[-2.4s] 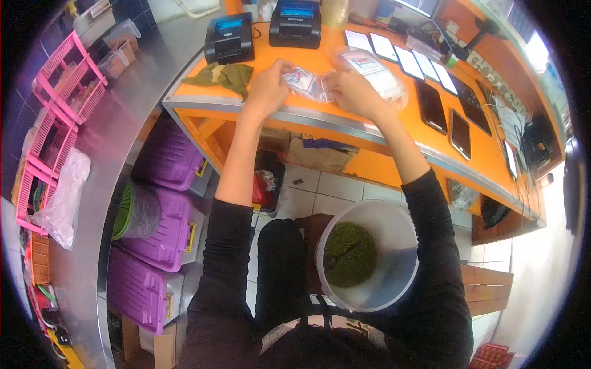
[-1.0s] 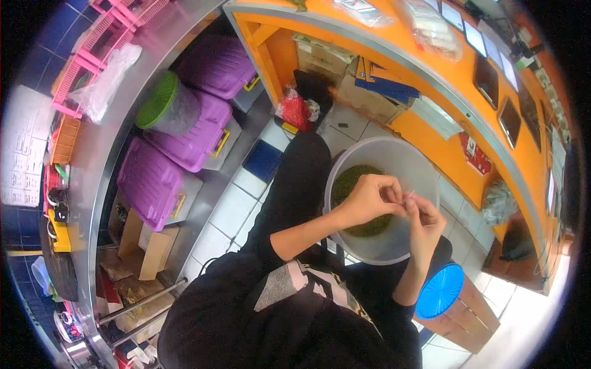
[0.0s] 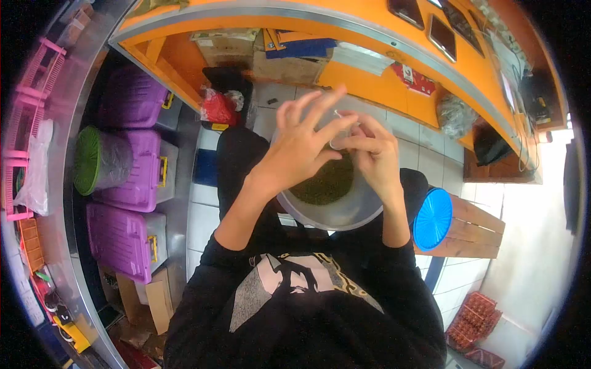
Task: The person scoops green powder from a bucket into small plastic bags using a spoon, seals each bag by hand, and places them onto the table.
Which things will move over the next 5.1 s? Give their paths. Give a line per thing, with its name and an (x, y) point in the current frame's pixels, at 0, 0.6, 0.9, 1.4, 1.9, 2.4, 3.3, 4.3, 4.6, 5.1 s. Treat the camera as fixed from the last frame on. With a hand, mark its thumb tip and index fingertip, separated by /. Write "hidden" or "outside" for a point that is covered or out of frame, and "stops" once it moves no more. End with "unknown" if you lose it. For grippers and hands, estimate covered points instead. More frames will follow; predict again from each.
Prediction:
black spoon: (309, 165) (309, 165) (309, 165) (309, 167) (322, 171) (342, 146) (355, 118) hidden hidden hidden
small clear zip bag: (340, 134) (344, 148) (322, 115) (234, 144) (241, 155) (257, 151) (324, 142) (341, 153) (338, 151) (334, 140)
left hand: (334, 141)/(342, 106) (335, 163)/(346, 124) (314, 136)/(315, 106) (221, 131)/(196, 110) (217, 148)/(217, 128) (248, 149)/(232, 124) (343, 153)/(330, 111) (336, 145)/(316, 123) (335, 141)/(311, 119) (333, 133)/(306, 111)
right hand: (357, 136)/(336, 135) (339, 151)/(333, 141) (334, 110)/(336, 105) (323, 165)/(321, 163) (331, 165)/(331, 165) (354, 143)/(344, 141) (395, 142)/(394, 130) (370, 152)/(380, 128) (362, 146)/(375, 123) (348, 135)/(364, 114)

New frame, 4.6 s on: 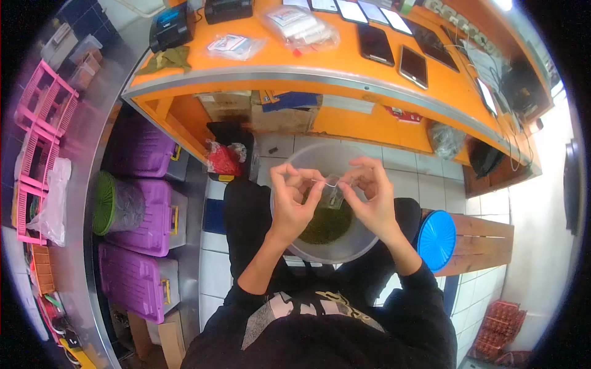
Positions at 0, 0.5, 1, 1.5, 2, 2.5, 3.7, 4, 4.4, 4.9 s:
small clear zip bag: (331, 193) (326, 182) (345, 50) stops
stack of empty zip bags: hidden hidden hidden hidden hidden hidden hidden (251, 48) (262, 33) (304, 41)
clear plastic packet with blue-and-white label: (234, 46) (234, 46) (234, 46) (234, 46) (242, 44) (240, 50) (241, 48) (245, 49) (244, 46) (236, 44)
large clear pack of zip bag bundles: (301, 29) (301, 29) (301, 22) (276, 9) stops
left hand: (322, 185)/(300, 169) (319, 178)/(294, 163) (321, 51)/(317, 35) (265, 14)/(260, 13) (230, 35)/(229, 36) (234, 37)/(238, 35) (235, 33)/(236, 36) (238, 35)/(239, 35) (236, 34)/(237, 36) (300, 38)/(276, 13)
right hand: (344, 186)/(352, 165) (331, 178)/(342, 159) (371, 39)/(372, 34) (315, 50)/(312, 38) (259, 42)/(250, 38) (253, 57)/(249, 54) (250, 49)/(249, 43) (265, 52)/(261, 46) (282, 26)/(278, 19) (319, 44)/(320, 36)

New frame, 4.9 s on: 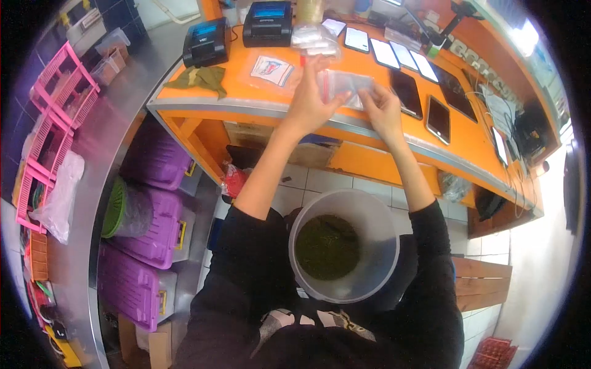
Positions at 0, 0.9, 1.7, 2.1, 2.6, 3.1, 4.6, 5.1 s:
small clear zip bag: hidden (362, 136) (356, 223) (361, 215) (347, 235) (348, 222) (318, 207) (276, 227)
stack of empty zip bags: (346, 89) (371, 117) (378, 217) (381, 239) (370, 242) (355, 247) (360, 94) (362, 139)
clear plastic packet with blue-and-white label: (272, 71) (272, 71) (272, 71) (272, 71) (272, 71) (272, 71) (326, 120) (297, 159)
left hand: (345, 88)/(325, 56) (363, 123)/(351, 106) (352, 222)/(352, 214) (352, 224)/(347, 219) (346, 243)/(344, 239) (339, 234)/(340, 216) (317, 179)/(309, 135) (277, 206)/(285, 179)
right hand: (358, 93)/(359, 84) (369, 121)/(374, 110) (370, 218)/(378, 200) (363, 230)/(374, 224) (353, 242)/(351, 237) (355, 244)/(358, 237) (349, 107)/(357, 101) (341, 149)/(345, 141)

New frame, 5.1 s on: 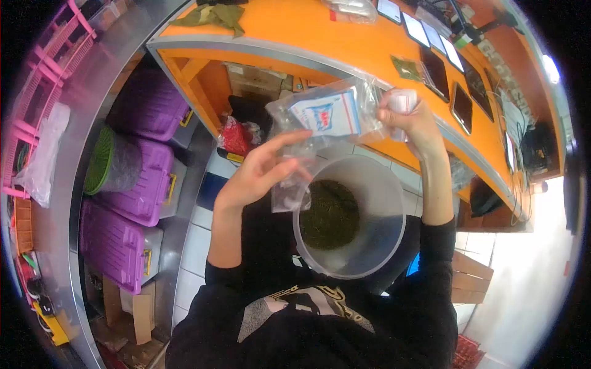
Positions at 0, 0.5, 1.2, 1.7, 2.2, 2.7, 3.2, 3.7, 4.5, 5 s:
black spoon: (338, 196) (338, 196) (338, 196) (334, 194) (330, 193) (347, 186) (346, 185) (386, 196) hidden hidden
small clear zip bag: (291, 189) (270, 198) (226, 139) (223, 133) (216, 160) (212, 163) (212, 175) (298, 203) (332, 194) (348, 211)
stack of empty zip bags: (401, 106) (374, 130) (401, 175) (337, 190) (330, 187) (351, 195) (351, 199) (401, 214) (411, 232) (404, 225)
clear plastic packet with blue-and-white label: (325, 113) (304, 135) (236, 116) (245, 132) stops
left hand: (297, 164)/(307, 133) (266, 181)/(282, 152) (232, 129)/(233, 126) (233, 135)/(231, 131) (205, 157)/(211, 155) (203, 161)/(212, 160) (200, 168)/(193, 156) (310, 206)/(290, 175) (356, 206)/(356, 182) (359, 205)/(348, 180)
right hand: (377, 111)/(380, 104) (347, 140)/(353, 134) (388, 173)/(389, 171) (332, 198)/(337, 190) (331, 190)/(334, 188) (349, 181)/(352, 179) (346, 181)/(346, 181) (401, 193)/(397, 193) (402, 224)/(408, 205) (386, 218)/(390, 210)

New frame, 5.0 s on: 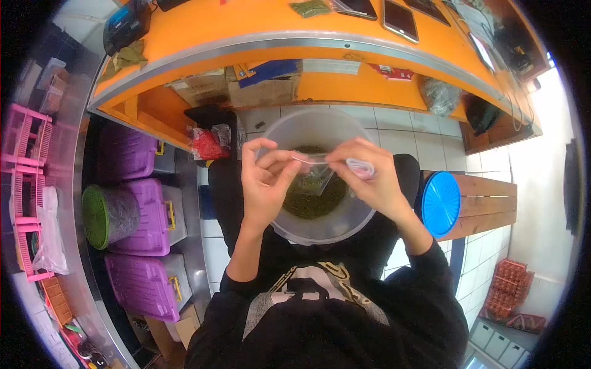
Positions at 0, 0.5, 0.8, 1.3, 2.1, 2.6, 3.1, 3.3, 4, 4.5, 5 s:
black spoon: hidden hidden hidden (313, 181) hidden hidden hidden hidden hidden (304, 176) (295, 160)
small clear zip bag: (313, 173) (316, 169) (319, 171) (307, 30) (294, 25) stops
small clear zip bag: hidden hidden hidden hidden (328, 163) (313, 149) (314, 154) (312, 159) (310, 166) (223, 150) (215, 166)
stack of empty zip bags: (360, 168) (357, 166) (354, 169) (383, 154) (368, 164) (342, 178) (344, 172) (344, 176) (320, 158) (291, 160) (294, 152)
left hand: (299, 164)/(274, 144) (304, 161)/(276, 148) (310, 164)/(279, 145) outside (320, 166)/(315, 158) (315, 173)/(307, 173) (320, 170)/(316, 171) (298, 165)/(297, 142) (310, 173)/(313, 134) (231, 149)/(212, 139) (210, 165)/(201, 153)
right hand: (336, 167)/(334, 157) (330, 164)/(333, 145) (326, 168)/(333, 149) (379, 132)/(373, 113) (341, 158)/(354, 144) (314, 174)/(319, 165) (329, 164)/(332, 159) (332, 166)/(331, 160) (308, 163)/(304, 149) (291, 162)/(293, 160) (291, 149)/(292, 143)

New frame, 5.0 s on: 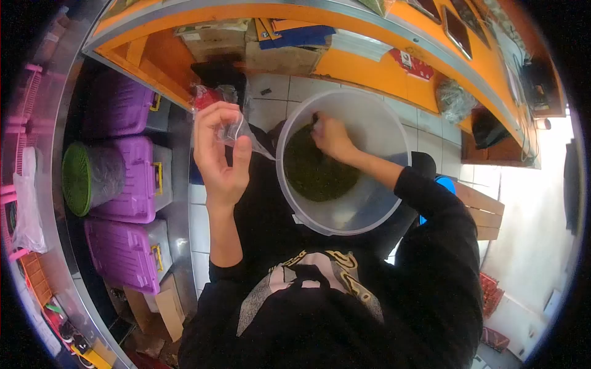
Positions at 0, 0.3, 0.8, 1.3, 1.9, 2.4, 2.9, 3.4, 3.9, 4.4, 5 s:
black spoon: (319, 138) (312, 151) (352, 130) (413, 132) hidden hidden hidden hidden (361, 166) hidden hidden
small clear zip bag: (244, 135) (251, 131) (259, 141) (337, 157) (356, 157) (364, 169) (362, 166) (374, 150) outside stops
small clear zip bag: hidden hidden hidden hidden hidden hidden hidden hidden hidden (365, 173) (360, 142)
stack of empty zip bags: (318, 130) (321, 145) (379, 139) (438, 153) (396, 165) (421, 180) (407, 180) (430, 131) (402, 147) (386, 157) (383, 174)
left hand: (249, 135)/(235, 116) (257, 134)/(240, 111) (273, 142)/(254, 123) (356, 172)/(351, 129) (372, 173)/(368, 161) (360, 159)/(348, 131) (365, 166)/(341, 143) (376, 149)/(336, 102) (343, 141)/(333, 111) (358, 163)/(357, 160) (349, 163)/(345, 157)
right hand: (315, 126)/(317, 120) (310, 142)/(313, 141) (368, 119)/(365, 121) (432, 128)/(427, 121) (383, 183)/(379, 169) (400, 168)/(405, 159) (387, 171)/(398, 157) (409, 120)/(424, 116) (400, 144)/(399, 100) (362, 173)/(373, 135) (362, 168)/(369, 160)

